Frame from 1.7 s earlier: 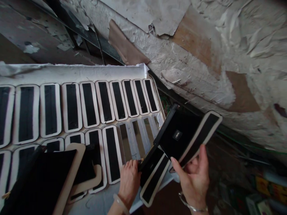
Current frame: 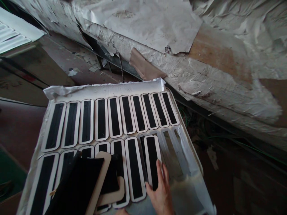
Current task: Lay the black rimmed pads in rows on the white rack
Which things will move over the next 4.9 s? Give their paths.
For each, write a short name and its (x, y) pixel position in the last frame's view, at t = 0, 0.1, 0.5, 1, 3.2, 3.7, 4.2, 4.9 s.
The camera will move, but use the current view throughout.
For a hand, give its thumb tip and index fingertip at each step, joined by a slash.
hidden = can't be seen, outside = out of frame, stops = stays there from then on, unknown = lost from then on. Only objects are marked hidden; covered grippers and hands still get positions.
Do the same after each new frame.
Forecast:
black pad with pale rim: (152, 161) (150, 160) (148, 157) (148, 155) (153, 162) stops
black pad with pale rim: hidden hidden (136, 195) (136, 195) (157, 204) (184, 166) (182, 154) (162, 152)
right hand: (153, 181)/(159, 162) (152, 179)/(156, 159) (153, 181)/(153, 159) (150, 172)/(152, 156) (170, 205)/(174, 185) (183, 173)/(201, 162) (180, 160)/(205, 155) (160, 159)/(171, 147)

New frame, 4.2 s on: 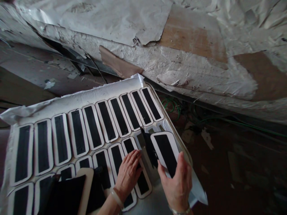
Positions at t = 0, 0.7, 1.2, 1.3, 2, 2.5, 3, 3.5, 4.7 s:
black pad with pale rim: (163, 154) (149, 152) (149, 153) (145, 155) (146, 155) (147, 154) (147, 155) (148, 155) (151, 157)
black pad with pale rim: (68, 194) (68, 194) (68, 194) (68, 194) (68, 194) (68, 194) (68, 194) (68, 194) outside
left hand: (137, 167)/(141, 154) (137, 162)/(140, 150) (142, 162)/(142, 149) (141, 161)/(139, 148) (139, 159)/(139, 148) (138, 158)/(140, 148) (137, 159)/(140, 149) (137, 159)/(141, 149) (63, 208)/(47, 194)
right hand: (161, 161)/(180, 153) (147, 160)/(155, 146) (146, 162)/(154, 145) (146, 161)/(151, 146) (150, 161)/(154, 151) (154, 161)/(154, 150) (154, 161)/(154, 150) (154, 160)/(153, 149) (114, 209)/(113, 205)

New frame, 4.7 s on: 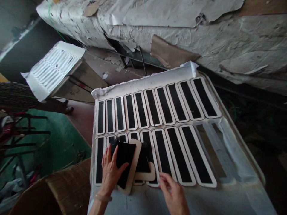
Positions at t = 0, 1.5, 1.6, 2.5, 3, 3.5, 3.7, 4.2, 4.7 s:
black pad with pale rim: (124, 164) (236, 199) (264, 189) (238, 151) (218, 146) (213, 145) (212, 144) (215, 147) (212, 148)
right hand: (160, 178)/(157, 175) outside/(266, 193) (264, 207)/outside (233, 162)/(258, 153) (211, 154)/(226, 142) (213, 153)/(220, 141) (214, 153)/(219, 141) (224, 161)/(226, 151) (222, 162)/(224, 150)

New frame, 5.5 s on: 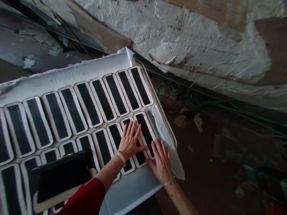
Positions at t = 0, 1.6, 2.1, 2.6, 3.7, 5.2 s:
black pad with pale rim: (63, 180) outside (112, 210) (163, 165) (164, 125) (158, 125)
right hand: (149, 156)/(152, 142) (91, 199)/(73, 214) unknown

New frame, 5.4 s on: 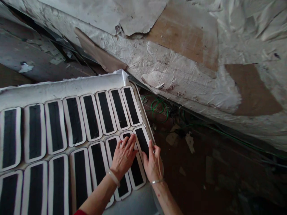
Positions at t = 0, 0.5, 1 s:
right hand: (145, 153)/(151, 142) (146, 153)/(150, 142) (156, 170)/(152, 156)

